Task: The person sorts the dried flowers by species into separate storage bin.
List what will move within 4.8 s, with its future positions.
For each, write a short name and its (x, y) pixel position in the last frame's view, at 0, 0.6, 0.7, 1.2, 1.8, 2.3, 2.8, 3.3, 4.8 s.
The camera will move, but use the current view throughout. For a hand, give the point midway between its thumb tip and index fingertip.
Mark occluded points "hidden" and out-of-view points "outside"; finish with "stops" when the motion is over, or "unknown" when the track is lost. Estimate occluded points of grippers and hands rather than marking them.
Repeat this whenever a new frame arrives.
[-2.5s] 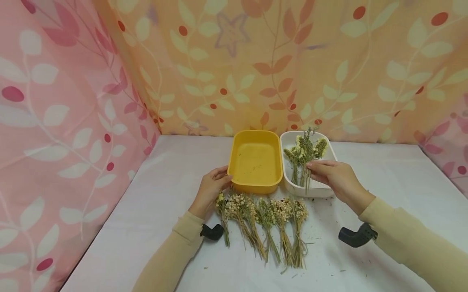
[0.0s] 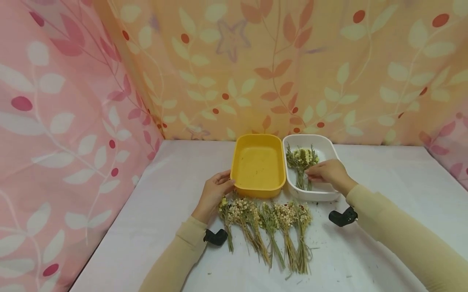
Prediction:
right hand: (306, 170) (309, 185) (308, 189) (311, 201) (312, 210) (313, 223) (308, 230) (303, 237) (300, 240)

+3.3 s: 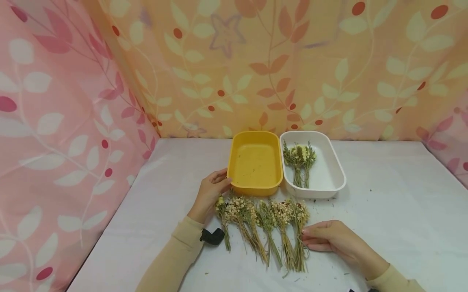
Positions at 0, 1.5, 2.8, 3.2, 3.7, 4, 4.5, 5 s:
cream dried flower bunch: (299, 232) (298, 232) (305, 224) (307, 222) (299, 212) (292, 197) (279, 177) (269, 164)
right hand: (301, 235) (298, 238) (305, 229) (308, 226) (299, 217) (292, 202) (280, 180) (270, 166)

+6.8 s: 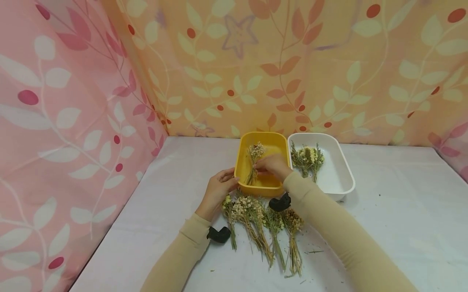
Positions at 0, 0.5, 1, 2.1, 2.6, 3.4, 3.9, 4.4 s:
right hand: (253, 166) (253, 169) (258, 166) (292, 198) (297, 211) (301, 229) (300, 238) (296, 238)

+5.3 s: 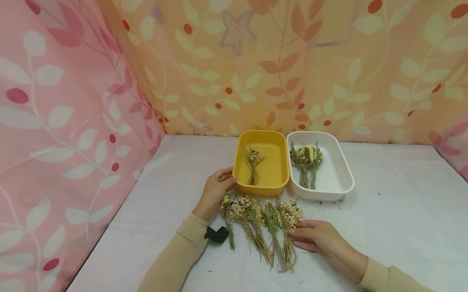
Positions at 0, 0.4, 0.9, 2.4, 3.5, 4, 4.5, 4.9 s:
cream dried flower bunch: (288, 231) (285, 229) (289, 231) (297, 220) (292, 204) (288, 189) (277, 167) (267, 159)
right hand: (292, 231) (287, 229) (292, 229) (295, 221) (289, 204) (291, 184) (277, 164) (269, 156)

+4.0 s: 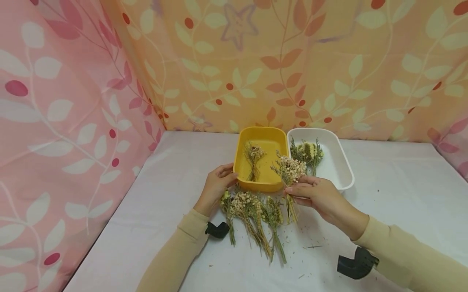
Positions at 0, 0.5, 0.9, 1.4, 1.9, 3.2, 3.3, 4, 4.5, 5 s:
cream dried flower bunch: (290, 186) (278, 163) (268, 155) (259, 153) (256, 152) (252, 159) stops
right hand: (293, 181) (278, 160) (270, 152) (263, 149) (258, 148) (250, 157) (250, 157) (251, 158) (251, 161) (261, 166)

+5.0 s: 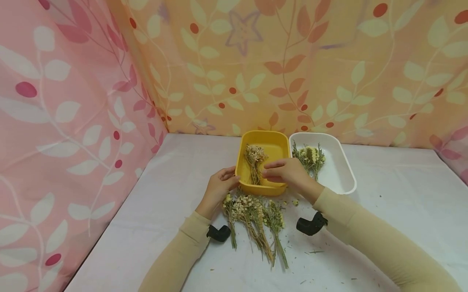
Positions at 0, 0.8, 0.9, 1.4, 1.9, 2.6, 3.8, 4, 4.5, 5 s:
right hand: (263, 169) (281, 198) (283, 200) (288, 211) (288, 224) (285, 235) (277, 240) (275, 241) (273, 240) (278, 242)

